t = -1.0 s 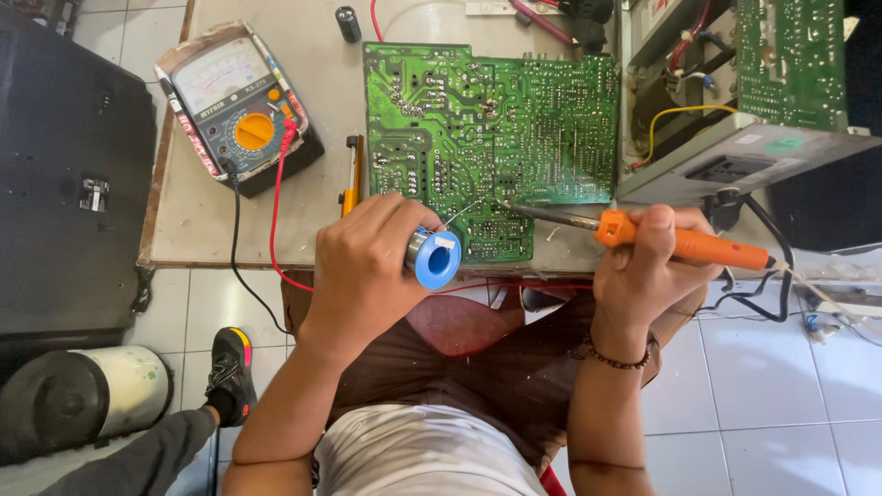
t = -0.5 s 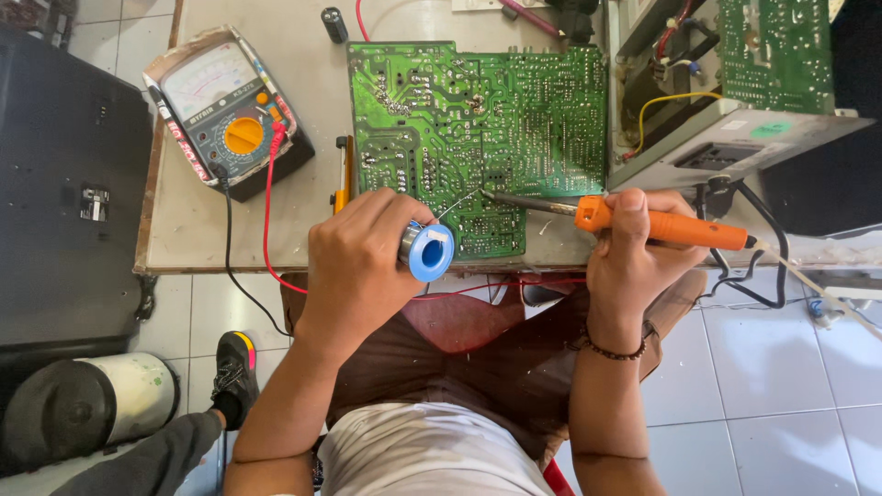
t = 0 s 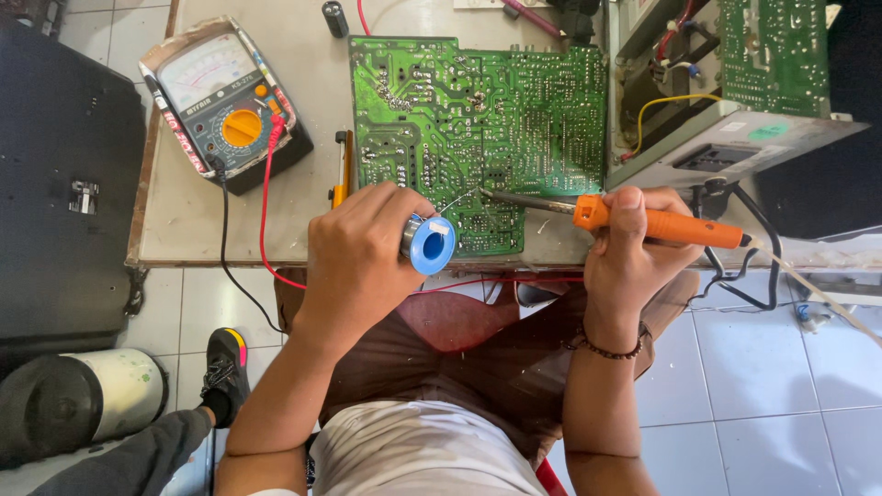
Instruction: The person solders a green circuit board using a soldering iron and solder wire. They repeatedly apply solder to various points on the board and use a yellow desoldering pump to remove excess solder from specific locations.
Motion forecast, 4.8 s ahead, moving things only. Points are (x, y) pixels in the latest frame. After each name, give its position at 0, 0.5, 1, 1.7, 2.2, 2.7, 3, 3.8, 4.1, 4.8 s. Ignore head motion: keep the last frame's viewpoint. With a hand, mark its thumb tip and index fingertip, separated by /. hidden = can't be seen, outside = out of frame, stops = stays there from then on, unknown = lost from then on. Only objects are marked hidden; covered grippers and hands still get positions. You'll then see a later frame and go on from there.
blue solder wire spool: (429, 244) (440, 233) (446, 225) (442, 224) (294, 234) (282, 220) stops
yellow desoldering pump: (342, 176) (342, 176) (342, 176) (342, 176) (342, 176) (342, 176) (342, 176) (344, 225) (347, 224) (325, 259)
left hand: (422, 223)/(423, 223) (434, 213)/(430, 213) (442, 205)/(436, 205) (433, 208)/(431, 208) (324, 186)/(319, 195) (319, 215)/(249, 169) (322, 209)/(297, 180) (339, 289)/(355, 311) (355, 271)/(404, 284) (320, 308)/(371, 295)
right hand: (634, 190)/(620, 214) (635, 186)/(615, 214) (648, 189)/(624, 206) (642, 185)/(622, 207) (649, 183)/(628, 208) (649, 175)/(633, 190) (646, 174)/(629, 193) (656, 178)/(639, 194) (650, 182)/(639, 215) (645, 189)/(635, 221)

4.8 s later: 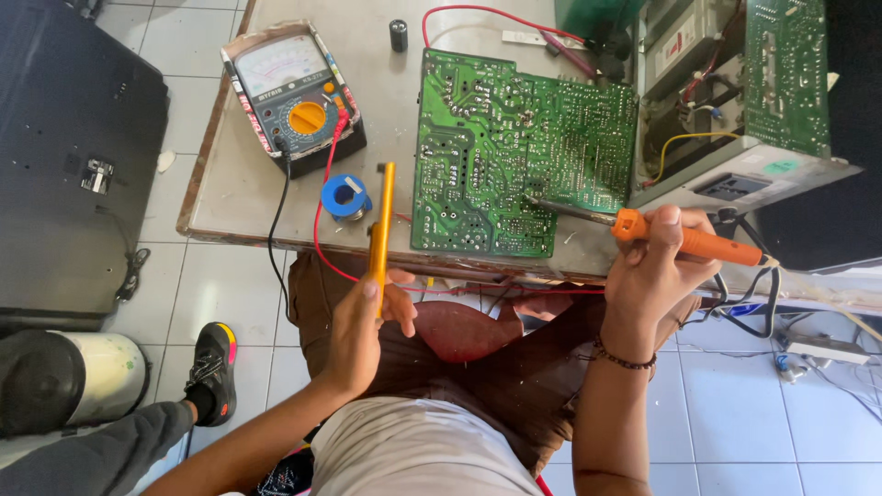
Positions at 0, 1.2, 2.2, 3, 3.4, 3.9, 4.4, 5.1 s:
orange soldering iron: (637, 227) (620, 246) (616, 241) (612, 238) (615, 235) (613, 235) (668, 247) (662, 250)
yellow desoldering pump: (380, 241) (316, 238) (347, 267) (431, 369) (379, 342) (370, 324) stops
left hand: (371, 285)/(411, 282) (270, 232)/(328, 209) (341, 254)/(361, 261) (447, 367)/(457, 374) (392, 345)/(398, 350) (375, 315)/(388, 324) stops
right hand: (673, 208)/(661, 236) (664, 229)/(644, 248) (649, 218)/(628, 240) (647, 216)/(630, 237) (646, 212)/(628, 232) (648, 213)/(635, 236) (723, 235)/(701, 256) (705, 240)/(694, 263)

